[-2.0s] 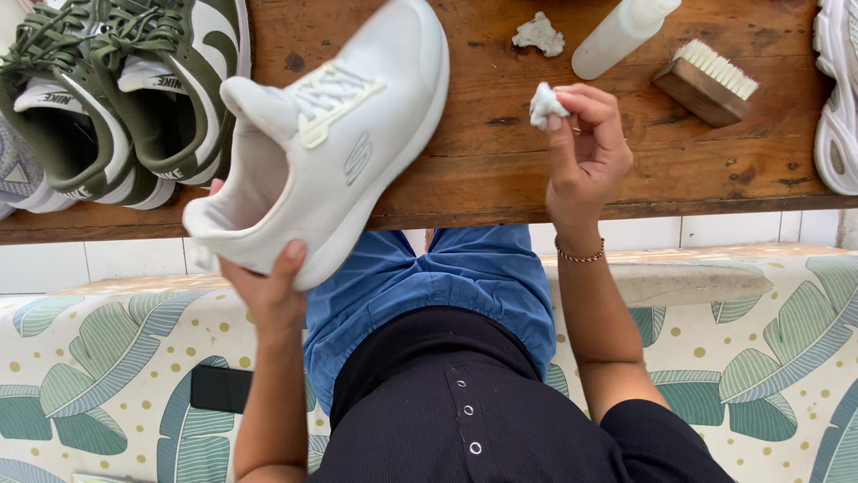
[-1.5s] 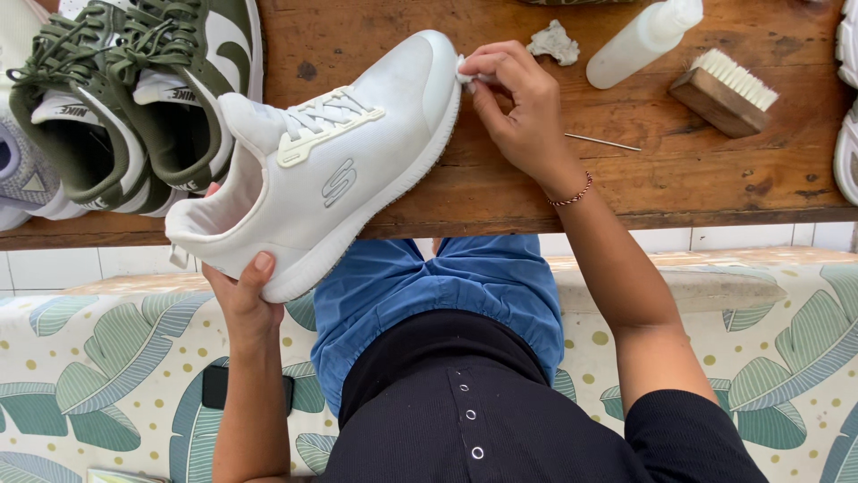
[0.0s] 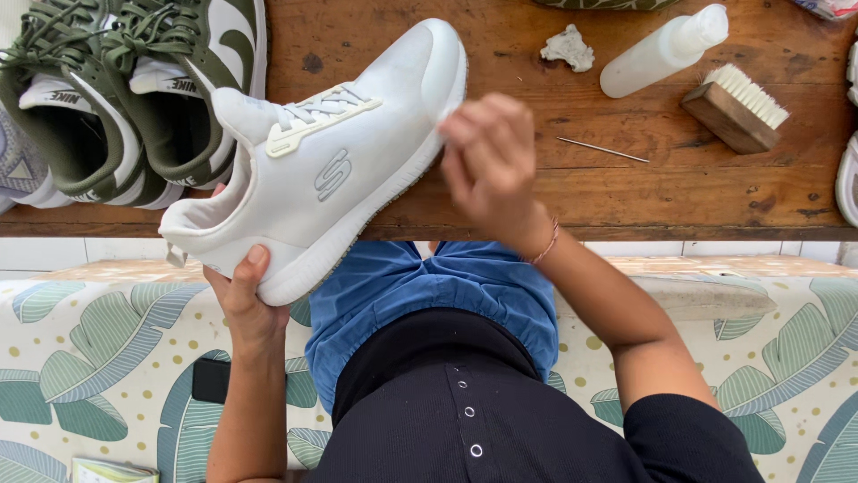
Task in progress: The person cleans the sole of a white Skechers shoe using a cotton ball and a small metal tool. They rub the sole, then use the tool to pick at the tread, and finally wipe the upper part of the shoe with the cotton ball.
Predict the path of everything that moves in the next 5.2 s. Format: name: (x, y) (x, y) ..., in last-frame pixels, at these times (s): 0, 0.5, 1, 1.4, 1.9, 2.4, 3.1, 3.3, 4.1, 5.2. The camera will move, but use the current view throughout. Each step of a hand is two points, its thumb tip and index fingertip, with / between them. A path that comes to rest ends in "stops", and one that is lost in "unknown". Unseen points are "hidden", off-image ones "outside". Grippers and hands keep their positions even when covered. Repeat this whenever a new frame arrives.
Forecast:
white Skechers sneaker: (322, 164) (323, 168) (327, 169) (329, 166) (329, 167) (330, 166) (341, 173) (336, 169) (322, 160) (337, 174)
white cotton ball: hidden hidden (432, 156) (415, 168) (418, 154) (421, 140) (429, 146) (389, 219) (475, 71) (452, 141)
left hand: (262, 258)/(221, 203) (265, 257)/(211, 204) (272, 250)/(226, 201) (279, 250)/(236, 207) (280, 257)/(217, 204) (289, 265)/(229, 218) (309, 266)/(238, 223) (299, 266)/(241, 224) (279, 265)/(242, 222) (312, 268)/(242, 222)
right hand: (453, 145)/(444, 131) (438, 176)/(425, 165) (428, 180)/(416, 169) (428, 189)/(414, 181) (420, 186)/(408, 177) (426, 177)/(414, 170) (434, 175)/(419, 170) (403, 227)/(388, 227) (488, 76)/(489, 64) (455, 154)/(457, 138)

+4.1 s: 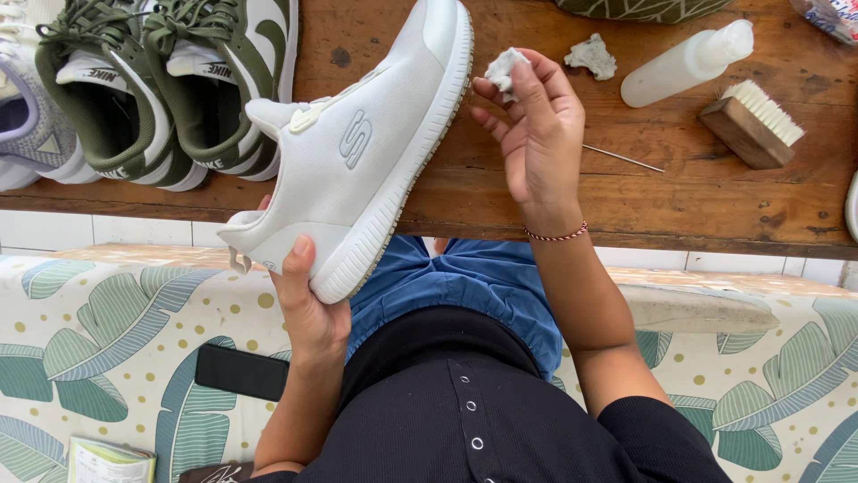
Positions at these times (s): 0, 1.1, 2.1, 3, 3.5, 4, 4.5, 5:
white Skechers sneaker: (355, 148) (372, 158) (394, 171) (393, 168) (387, 167) stops
white cotton ball: (505, 71) (480, 137) (435, 243) (432, 265) (431, 276) (447, 223) (454, 217) (481, 181)
left hand: (303, 248)/(267, 206) (335, 254)/(267, 205) (348, 251)/(312, 212) (341, 248)/(305, 212) (332, 248)/(294, 212) (327, 246)/(291, 208) stops
right hand: (519, 76)/(518, 65) (482, 150)/(486, 135) (448, 255)/(431, 257) (456, 294)/(420, 292) (454, 260)/(428, 271) (458, 228)/(441, 234) (463, 229)/(448, 232) (492, 196)/(477, 188)

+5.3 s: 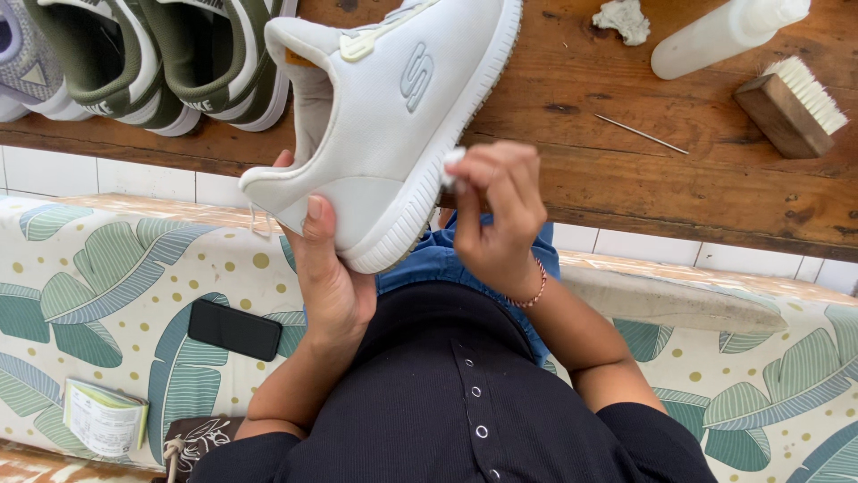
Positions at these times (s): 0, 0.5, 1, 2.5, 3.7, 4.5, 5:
white Skechers sneaker: (383, 123) (389, 122) (428, 128) (560, 119) (544, 112) (515, 111) (498, 110)
white cotton ball: (453, 164) (504, 143) (477, 215) (557, 237) (551, 248) (561, 196) (532, 216)
left hand: (310, 202)/(281, 159) (328, 204)/(293, 160) (401, 220)/(335, 172) (574, 132)/(507, 176) (549, 135)/(486, 176) (471, 144)/(417, 181) (443, 122)/(392, 166)
right hand: (460, 177)/(446, 174) (521, 155)/(511, 145) (482, 237)/(474, 227) (543, 265)/(538, 251) (552, 269)/(546, 250) (563, 231)/(548, 226) (536, 246)/(522, 229)

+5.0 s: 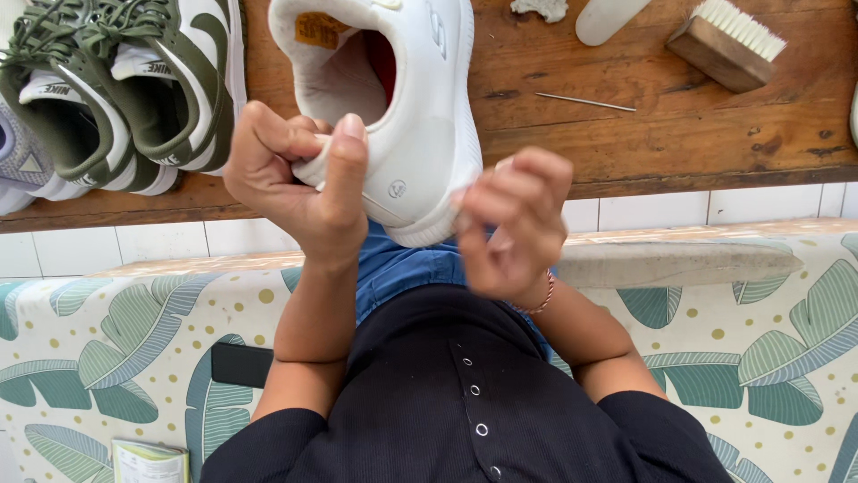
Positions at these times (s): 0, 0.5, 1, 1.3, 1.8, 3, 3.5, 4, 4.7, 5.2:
white Skechers sneaker: (395, 105) (394, 101) (404, 105) (395, 106) (380, 109) (446, 100) (446, 88) (452, 62) (353, 13) outside
white cotton ball: (460, 196) (462, 208) (468, 189) (478, 199) (458, 215) (563, 108) (559, 98) (575, 113) (495, 14) outside
left hand: (346, 126)/(313, 174) (355, 115)/(325, 165) (361, 105)/(331, 157) (356, 109)/(323, 161) (321, 120)/(288, 168) (529, 112)/(448, 151) (524, 106)/(453, 146) (524, 47)/(459, 106) (395, 22)/outside (348, 26)/outside
right hand: (468, 222)/(455, 210) (478, 247)/(454, 229) (469, 225)/(462, 217) (480, 226)/(470, 218) (468, 245)/(453, 236) (576, 128)/(561, 127) (568, 127)/(555, 123) (578, 144)/(569, 132) (500, 41)/(525, 34) outside

